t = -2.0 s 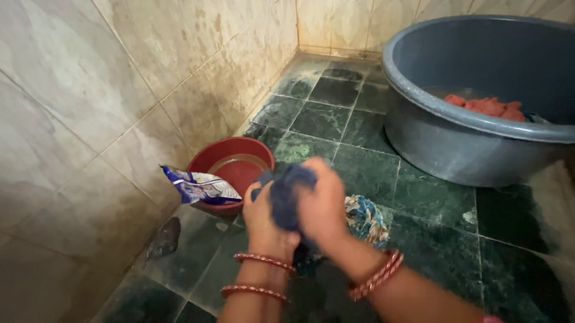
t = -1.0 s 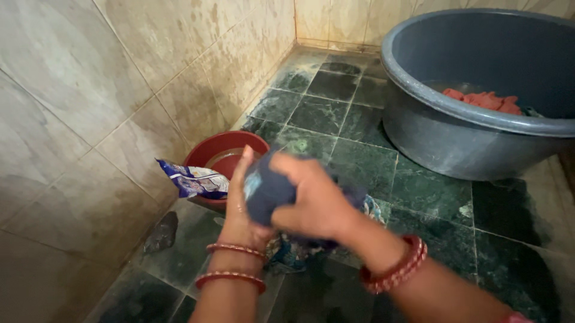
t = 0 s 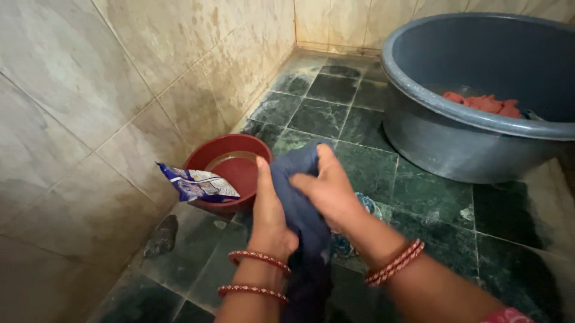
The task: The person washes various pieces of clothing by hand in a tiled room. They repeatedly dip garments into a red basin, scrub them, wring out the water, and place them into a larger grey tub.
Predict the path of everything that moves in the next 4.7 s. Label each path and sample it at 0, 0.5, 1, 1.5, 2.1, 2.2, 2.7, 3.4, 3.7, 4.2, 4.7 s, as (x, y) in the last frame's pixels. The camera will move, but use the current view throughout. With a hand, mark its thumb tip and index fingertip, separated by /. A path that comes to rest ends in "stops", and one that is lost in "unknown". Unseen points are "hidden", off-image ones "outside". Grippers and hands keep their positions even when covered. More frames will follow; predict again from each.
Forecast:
dark blue garment: (304, 215) (300, 207) (299, 206) (289, 213) (287, 226) (301, 229) (322, 216) (300, 253) (310, 236) (336, 218) (315, 250)
left hand: (264, 160)/(296, 158) (286, 173)/(284, 164) (285, 170)/(281, 155) (264, 149)/(280, 158) (274, 163)/(269, 154) (283, 166)/(276, 155) (301, 160)/(307, 170) (273, 160)/(279, 165) (279, 156)/(290, 160) (291, 166)/(326, 171) (282, 172)/(282, 171)
right hand: (290, 173)/(295, 155) (297, 155)/(305, 170) (297, 154)/(281, 169) (267, 199)/(268, 187) (279, 160)/(286, 187) (290, 155)/(280, 180) (319, 139)/(329, 122) (290, 169)/(299, 182) (296, 153)/(300, 149) (323, 129)/(343, 131) (285, 167)/(293, 167)

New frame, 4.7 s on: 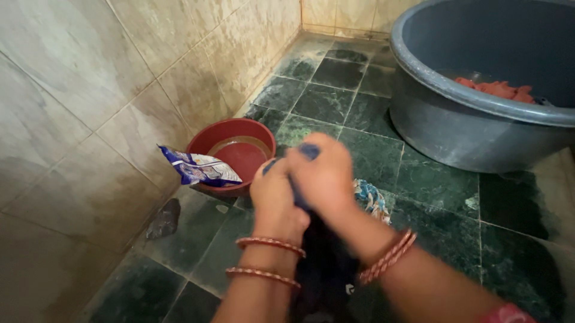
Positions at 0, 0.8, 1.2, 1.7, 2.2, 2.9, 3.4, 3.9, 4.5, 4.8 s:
dark blue garment: (319, 240) (311, 254) (317, 238) (308, 233) (318, 229) (321, 223) (318, 214) (311, 221) (280, 215) (301, 198)
left hand: (287, 160)/(286, 159) (277, 150)/(276, 146) (276, 148)/(300, 149) (278, 160)/(273, 156) (306, 165)/(299, 159) (284, 169)/(283, 161) (304, 170)/(295, 155) (277, 154)/(304, 160) (265, 166)/(259, 155) (279, 159)/(272, 138)
right hand: (290, 154)/(298, 155) (289, 150)/(291, 147) (287, 163)/(295, 167) (292, 156)/(298, 171) (303, 149)/(296, 156) (295, 144)/(306, 162) (315, 141)/(300, 166) (291, 187)/(287, 167) (287, 179)/(290, 175) (303, 146)/(288, 156)

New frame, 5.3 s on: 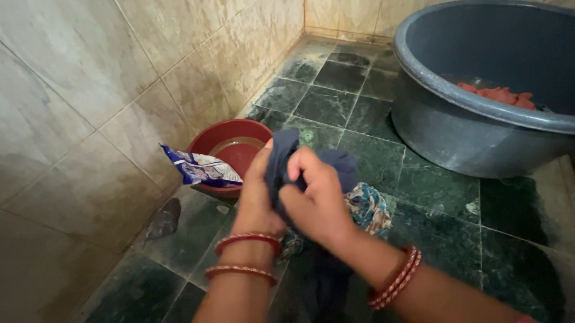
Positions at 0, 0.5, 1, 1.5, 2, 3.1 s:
dark blue garment: (301, 202) (308, 207) (317, 201) (316, 205) (319, 208) (282, 162)
left hand: (269, 144)/(287, 144) (287, 159)/(285, 153) (302, 169)/(288, 171) (291, 154)/(324, 158) (294, 162)/(303, 156) (224, 139)/(255, 125)
right hand: (289, 183)/(297, 176) (304, 142)/(308, 169) (311, 129)/(301, 154) (302, 163)/(306, 146) (313, 141)/(313, 143) (343, 155)/(327, 160)

